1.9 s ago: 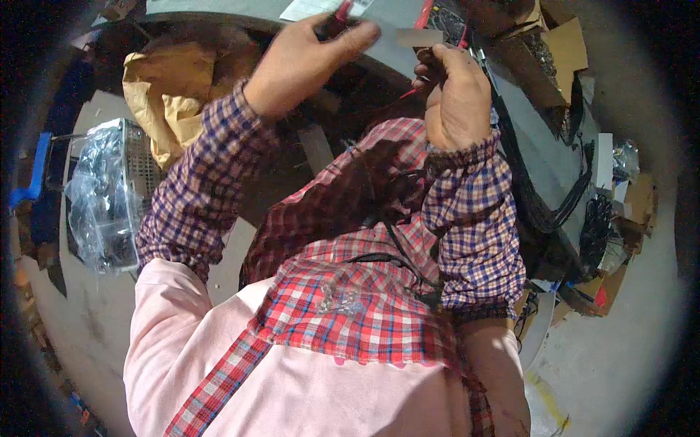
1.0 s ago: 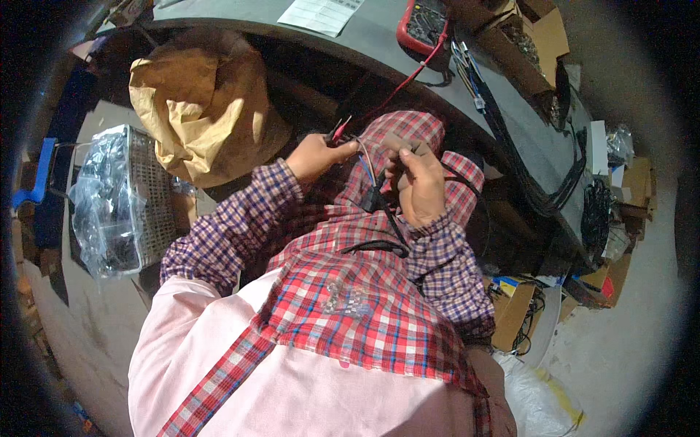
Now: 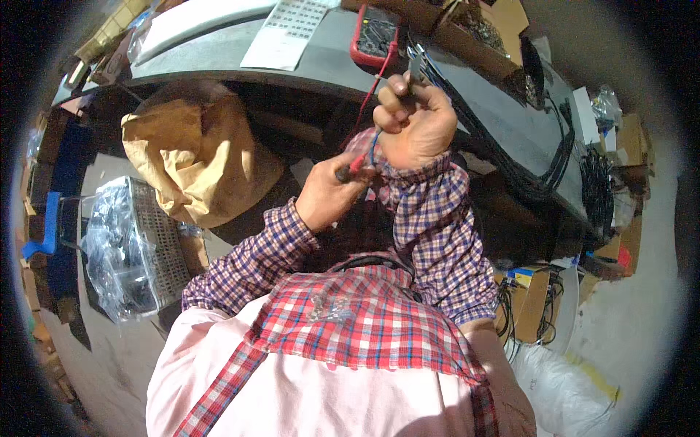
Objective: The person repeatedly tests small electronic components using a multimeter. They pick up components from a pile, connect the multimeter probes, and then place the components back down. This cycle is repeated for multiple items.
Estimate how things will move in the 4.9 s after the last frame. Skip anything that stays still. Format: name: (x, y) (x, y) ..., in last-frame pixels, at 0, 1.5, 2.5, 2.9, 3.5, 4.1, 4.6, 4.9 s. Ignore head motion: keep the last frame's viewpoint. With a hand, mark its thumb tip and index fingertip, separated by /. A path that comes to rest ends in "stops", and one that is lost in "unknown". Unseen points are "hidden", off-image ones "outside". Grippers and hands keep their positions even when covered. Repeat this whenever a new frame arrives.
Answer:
red multimeter probe: (355, 166) (337, 120) (337, 124) (343, 130) (343, 129) (315, 123) (285, 151) (287, 137)
black multimeter probe: (343, 174) (327, 129) (326, 133) (332, 137) (331, 137) (306, 133) (278, 162) (280, 149)
black cable with plug and ring terminals: (383, 224) (376, 237) (362, 233) (361, 233) (361, 233) (357, 225) (364, 240) (383, 230)
small white sticker label: (413, 72) (361, 122) (369, 137) (368, 139) (363, 137) (331, 170) (314, 190) (335, 147)
left hand: (365, 171)/(365, 169) (356, 132)/(355, 135) (359, 138)/(360, 148) (362, 146)/(366, 150) (362, 145)/(364, 150) (336, 131)/(337, 136) (304, 161)/(303, 163) (295, 148)/(284, 121)
right hand: (421, 83)/(412, 81) (395, 136)/(391, 111) (395, 146)/(380, 132) (390, 146)/(382, 135) (376, 135)/(378, 125) (406, 144)/(411, 126) (378, 185)/(372, 175) (400, 181)/(392, 165)

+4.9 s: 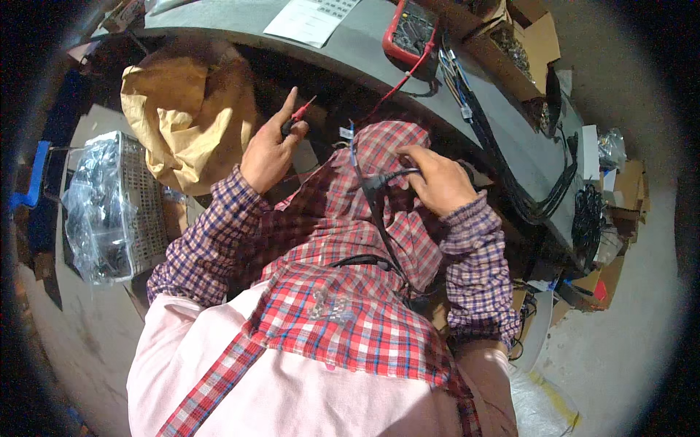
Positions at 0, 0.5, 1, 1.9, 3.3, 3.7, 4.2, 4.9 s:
red multimeter probe: (297, 114) (349, 108) (417, 127) (412, 120) (361, 72) (346, 83) (319, 68) (300, 144)
black multimeter probe: (288, 126) (318, 132) (391, 157) (391, 144) (324, 138) (338, 130) (328, 156) (309, 122)
black cable with plug and ring terminals: (382, 227) (378, 223) (380, 229) (375, 222) (383, 233) (381, 213) (383, 213) (357, 152)
small white sticker label: (346, 133) (345, 135) hidden hidden (347, 140) (358, 137) (361, 135) hidden
left hand: (305, 127)/(297, 96) (325, 125)/(362, 78) (374, 134)/(421, 98) (373, 128)/(409, 98) (341, 142)/(331, 141) (365, 141)/(362, 145) (346, 155)/(330, 132) (305, 119)/(299, 107)
right hand: (407, 180)/(401, 162) (458, 146)/(434, 131) (458, 135)/(447, 124) (441, 129)/(432, 120) (407, 132)/(423, 133) (370, 122)/(378, 137) (361, 119)/(362, 119) (366, 153)/(367, 147)

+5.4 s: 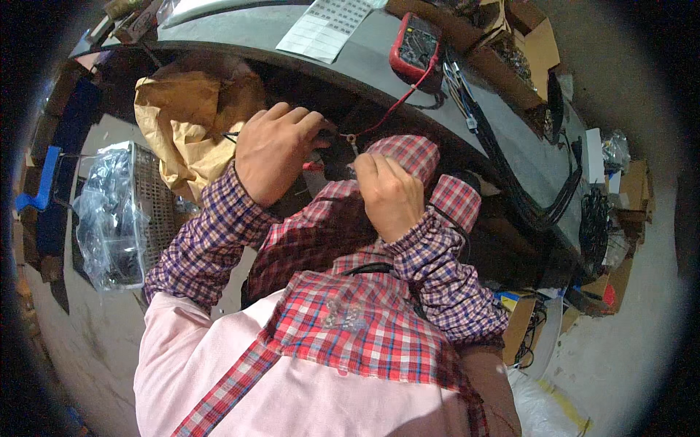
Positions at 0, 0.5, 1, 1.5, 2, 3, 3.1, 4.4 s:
red multimeter probe: (312, 166) (313, 171) (314, 170) (328, 169) (305, 162) (270, 139) (275, 127) (257, 123)
black multimeter probe: (325, 134) (326, 138) (330, 141) (344, 137) (293, 173) hidden hidden (233, 141)
black cable with plug and ring terminals: (353, 166) (442, 213) (452, 220) (459, 221) (460, 216) (519, 324) (526, 326) hidden
left hand: (317, 151)/(316, 125) (317, 139)/(320, 130) (326, 149)/(330, 127) (337, 153)/(344, 127) (288, 168)/(316, 141) (269, 137)/(274, 139) (265, 124)/(273, 129) (250, 133)/(259, 135)
right hand: (366, 172)/(366, 171) (357, 173)/(358, 172) (348, 176)/(351, 174) (358, 177)/(362, 173) (365, 173)/(368, 169) (555, 320)/(569, 295) (563, 339)/(576, 318) (497, 115)/(500, 113)

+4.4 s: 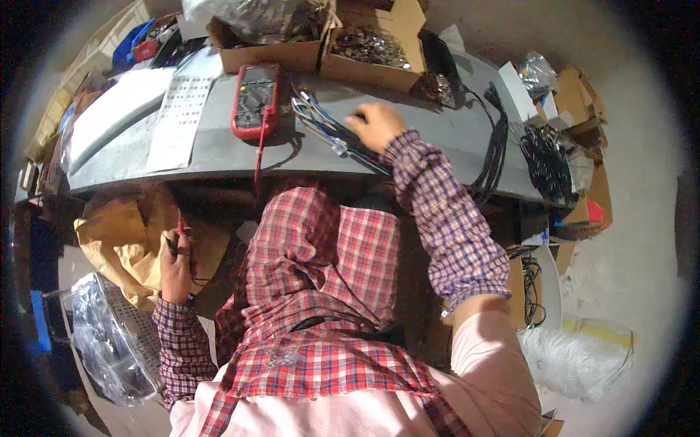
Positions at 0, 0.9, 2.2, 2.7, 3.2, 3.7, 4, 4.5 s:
red multimeter probe: (180, 227) (158, 152) (136, 153) (164, 116) (168, 107) (123, 175) (147, 208) (136, 220)
black multimeter probe: (172, 247) (150, 176) (129, 157) (159, 111) (164, 102) (116, 178) (144, 217) (131, 229)
black cable with plug and ring terminals: (407, 156) (352, 141) (236, 294) (251, 305) stops
small white sticker label: hidden hidden hidden hidden hidden (175, 165) (172, 194) (163, 197)
white sheet of printed labels: (179, 120) (179, 120) (179, 120) (184, 117) (183, 118) (146, 177) (143, 212) (113, 231)
left hand: (180, 237)/(186, 234) (194, 144)/(205, 150) (146, 155)/(139, 160) (175, 132)/(164, 132) (179, 121)/(165, 121) (134, 167)/(137, 176) (163, 204)/(171, 201) (158, 217)/(157, 206)
right hand: (351, 122)/(356, 116) (443, 147)/(441, 134) (257, 239)/(260, 227) (272, 275)/(256, 271) (202, 204)/(193, 200) (192, 179)/(177, 168) (196, 207)/(178, 197) (173, 209)/(168, 195)

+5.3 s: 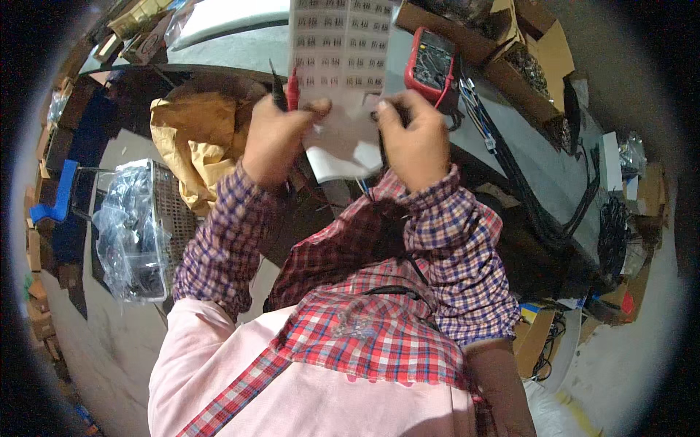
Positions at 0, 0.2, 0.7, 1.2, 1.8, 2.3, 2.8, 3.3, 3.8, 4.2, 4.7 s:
red multimeter probe: (292, 92) (306, 17) (332, 143) (364, 175) (371, 185) (350, 158) (360, 154) (359, 148) (360, 150) stops
black multimeter probe: (279, 94) (294, 18) (321, 141) (351, 178) (359, 187) (334, 162) (342, 157) (342, 156) (341, 150) (347, 152) (350, 148)
black cable with plug and ring terminals: (416, 268) (416, 268) (404, 253) (400, 240) (400, 233) (385, 231) (388, 226) (385, 227) (389, 258) (391, 261) (394, 265)
small white sticker label: (372, 102) (432, 79) (423, 134) (389, 136) (448, 112) (392, 159) (385, 151) (384, 151) (389, 164) stops
white sheet of printed labels: (340, 82) (339, 39) (345, 80) stops
left hand: (323, 98)/(322, 94) (317, 32)/(308, 42) (343, 155)/(332, 164) (376, 191)/(374, 193) (385, 189)/(383, 185) (374, 160)/(378, 169) (381, 165)/(378, 169) (381, 157)/(381, 158) (377, 168)/(379, 179) (383, 173)/(384, 175) (384, 173)/(384, 178)
right hand: (382, 108)/(388, 107) (448, 95)/(443, 99) (438, 147)/(429, 146) (399, 148)/(391, 143) (446, 132)/(442, 132) (406, 162)/(401, 166) (404, 159)/(401, 159) (416, 167)/(416, 149) (415, 181)/(404, 170) (408, 185)/(403, 172) (403, 172)/(407, 163)

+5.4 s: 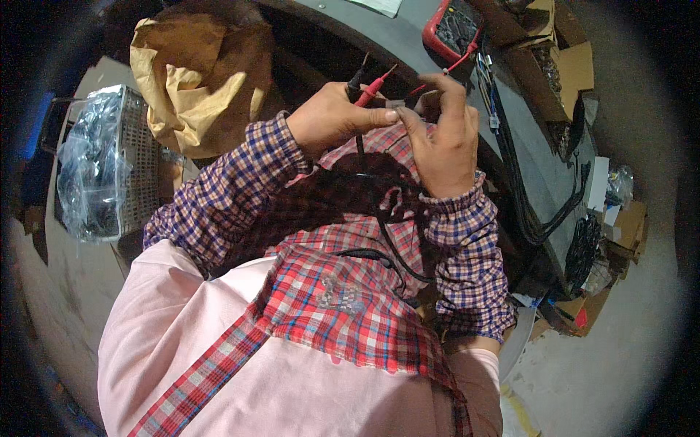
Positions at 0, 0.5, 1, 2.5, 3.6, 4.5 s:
red multimeter probe: (370, 93) (364, 85) (327, 84) (413, 117) (391, 121) (339, 60)
black multimeter probe: (355, 84) (351, 84) (313, 88) (389, 141) (370, 136) (347, 113)
black cable with plug and ring terminals: (381, 222) (385, 219) (371, 207) (389, 212) (398, 233) (389, 209)
small white sticker label: (394, 107) (397, 106) (337, 131) hidden hidden hidden
left hand: (395, 115)/(385, 117) (391, 99)/(388, 110) (336, 97)/(330, 95) (377, 118)/(419, 95) (363, 115)/(385, 97) (378, 125)/(373, 134)
right hand: (410, 109)/(425, 86) (411, 124)/(422, 119) (375, 168)/(375, 152) (459, 149)/(440, 129) (425, 146)/(425, 147) (383, 120)/(384, 123)

